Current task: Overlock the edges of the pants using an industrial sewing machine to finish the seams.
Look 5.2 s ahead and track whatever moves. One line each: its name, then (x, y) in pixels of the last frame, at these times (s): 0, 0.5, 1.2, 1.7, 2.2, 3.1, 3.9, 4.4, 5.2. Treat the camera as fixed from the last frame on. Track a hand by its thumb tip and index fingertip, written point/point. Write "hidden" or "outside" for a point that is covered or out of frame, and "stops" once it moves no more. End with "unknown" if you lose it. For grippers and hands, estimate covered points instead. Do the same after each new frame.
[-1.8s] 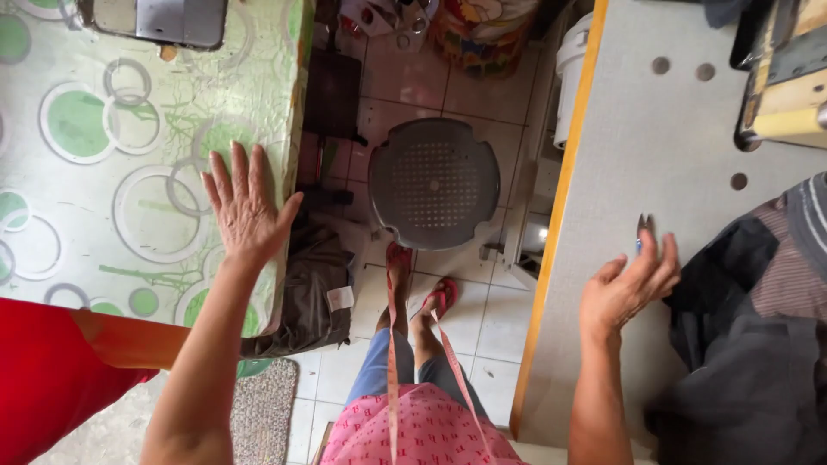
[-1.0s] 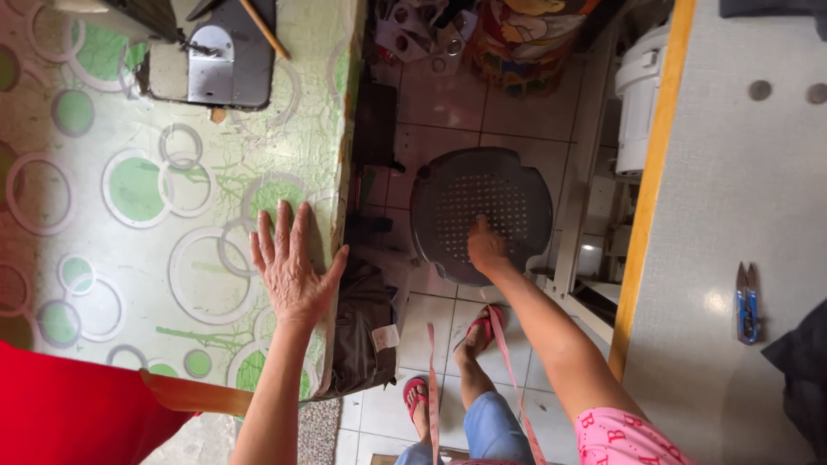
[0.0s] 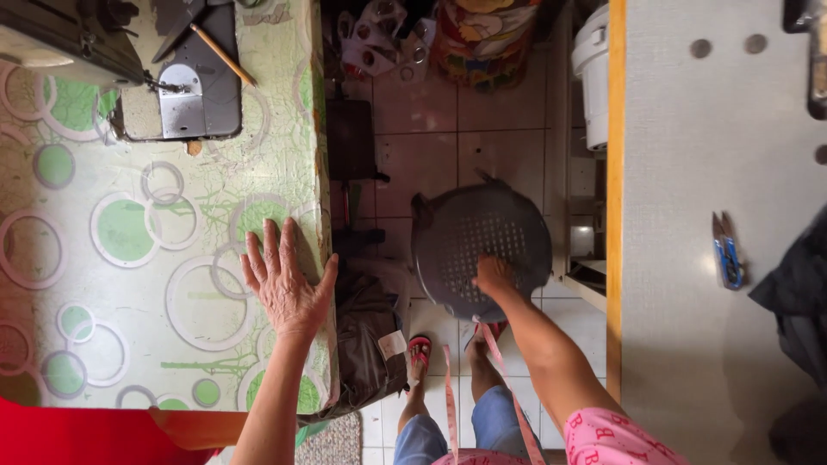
dark gray plastic stool: (482, 252) (493, 330) (525, 433) outside outside outside outside outside outside
left hand: (337, 257)/(288, 221) (341, 244)/(292, 210) (340, 239)/(293, 204) (411, 408)/(414, 379) outside/(428, 448) outside outside outside outside
right hand: (471, 279)/(481, 261) (481, 357)/(487, 340) (513, 462)/(522, 448) outside outside outside outside outside outside

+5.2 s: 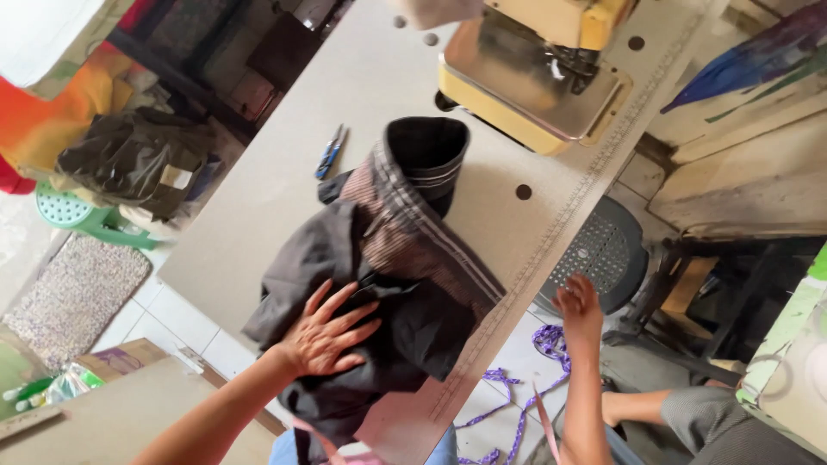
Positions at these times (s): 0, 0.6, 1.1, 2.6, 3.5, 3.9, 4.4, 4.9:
left hand: (363, 363)/(383, 323) (217, 418)/(232, 382) (102, 405)/(102, 396) (53, 34)/(36, 9) stops
right hand: (564, 289)/(574, 276) (386, 357)/(411, 325) (364, 363)/(409, 329) (286, 266)/(315, 225) (288, 267)/(319, 226) (288, 268)/(318, 226) (291, 268)/(323, 228) (290, 267)/(316, 225)

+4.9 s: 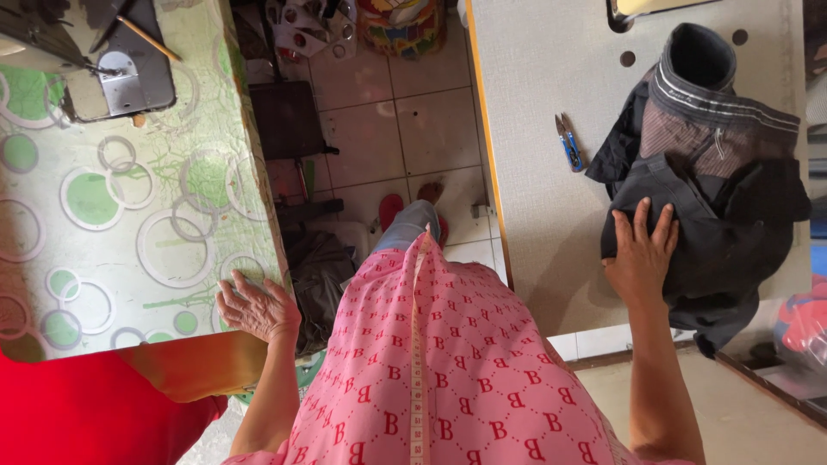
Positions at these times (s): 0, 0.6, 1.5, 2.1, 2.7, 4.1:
blue thread snips: (569, 142) (569, 142) (569, 142) (569, 142) (584, 127) outside
blue thread snips: hidden hidden (455, 185) (457, 141) (574, 133) hidden
right hand: (609, 261)/(617, 215) (596, 234)/(599, 200) (448, 166)/(445, 178) (453, 148)/(453, 143) (569, 144)/(588, 137) outside

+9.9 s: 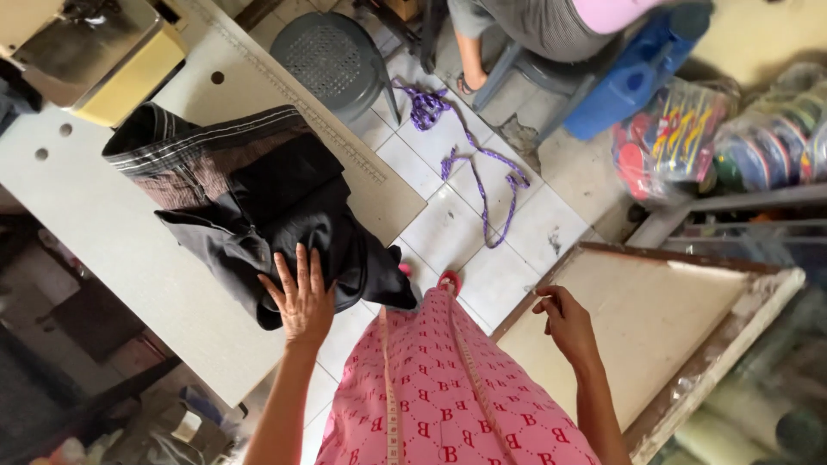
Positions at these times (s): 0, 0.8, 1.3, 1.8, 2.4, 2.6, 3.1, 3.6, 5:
blue thread snips: (548, 300) (477, 137) (392, 71) outside outside outside outside hidden hidden
left hand: (335, 279)/(315, 249) (344, 290)/(322, 260) (348, 282)/(323, 257) (356, 275)/(339, 265) (343, 235)/(335, 256) (342, 235)/(335, 255) (341, 232)/(334, 253) (340, 230)/(333, 250) (388, 70)/(390, 74)
right hand: (544, 301)/(537, 294) (473, 140)/(475, 146) (397, 76)/(388, 79) outside outside outside outside outside outside

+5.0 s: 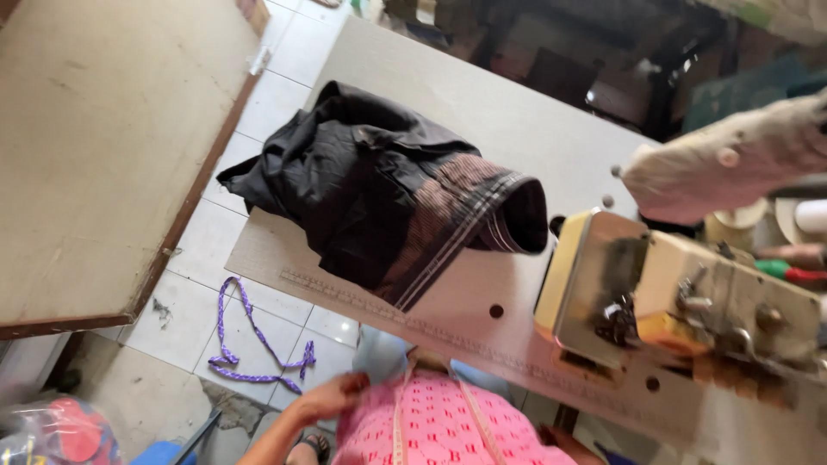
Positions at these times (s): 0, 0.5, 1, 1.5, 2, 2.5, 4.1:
left hand: (367, 398)/(366, 396) (379, 338)/(376, 336) (425, 363)/(417, 351) (450, 354)/(453, 347) (440, 358)/(437, 354) (465, 346)/(467, 349) (450, 310)/(447, 313)

